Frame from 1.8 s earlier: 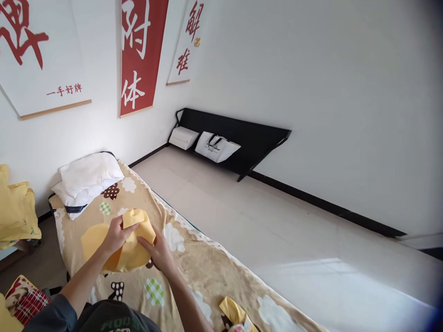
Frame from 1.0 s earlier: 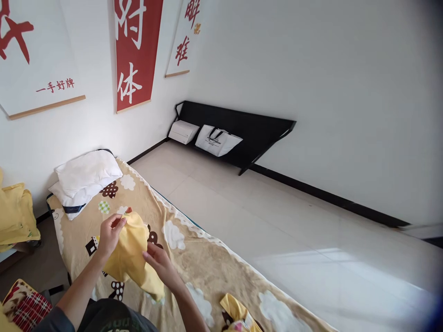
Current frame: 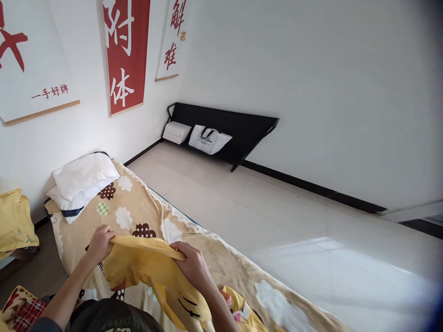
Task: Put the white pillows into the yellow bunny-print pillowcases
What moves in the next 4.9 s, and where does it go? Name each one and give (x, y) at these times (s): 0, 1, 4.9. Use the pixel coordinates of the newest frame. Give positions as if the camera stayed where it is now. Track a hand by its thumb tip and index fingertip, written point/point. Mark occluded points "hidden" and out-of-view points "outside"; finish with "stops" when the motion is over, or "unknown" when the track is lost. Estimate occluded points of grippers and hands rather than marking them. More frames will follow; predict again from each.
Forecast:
yellow bunny-print pillowcase: (156, 272) (131, 247) hidden
left hand: (114, 239)/(118, 242) (71, 204)/(61, 218) unknown
right hand: (172, 253)/(166, 251) (188, 249)/(198, 261) unknown

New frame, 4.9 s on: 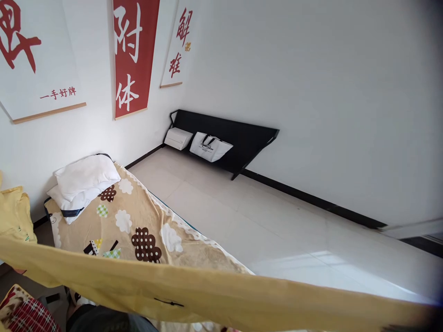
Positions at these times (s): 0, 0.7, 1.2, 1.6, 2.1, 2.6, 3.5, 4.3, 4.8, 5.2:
yellow bunny-print pillowcase: hidden (138, 260) (136, 230) (142, 233) (140, 230) (141, 227) (142, 229) (138, 233) stops

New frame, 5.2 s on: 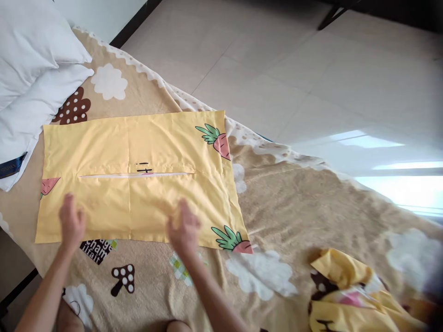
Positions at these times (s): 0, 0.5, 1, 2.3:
left hand: (80, 210)/(73, 197) (56, 229)/(47, 219) (102, 194)/(96, 181) (82, 205)/(75, 193)
right hand: (174, 217)/(178, 202) (216, 229)/(226, 215) (157, 196)/(156, 182) (111, 184)/(111, 169)

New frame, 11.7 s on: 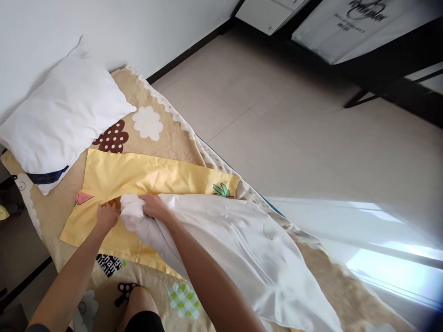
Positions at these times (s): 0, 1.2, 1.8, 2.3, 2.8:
yellow bunny-print pillowcase: (142, 189) (149, 187) (150, 183) (152, 183) (147, 185)
white pillow with navy stripe: (228, 249) (213, 246) (211, 248) (208, 246) hidden
left hand: (114, 210)/(117, 205) (122, 233)/(122, 230) (133, 198)/(135, 192) (141, 187)/(143, 184) (145, 203)/(147, 205)
right hand: (143, 209)/(138, 209) (131, 219)/(132, 209) (151, 204)/(145, 192) (148, 207)/(139, 207) unknown

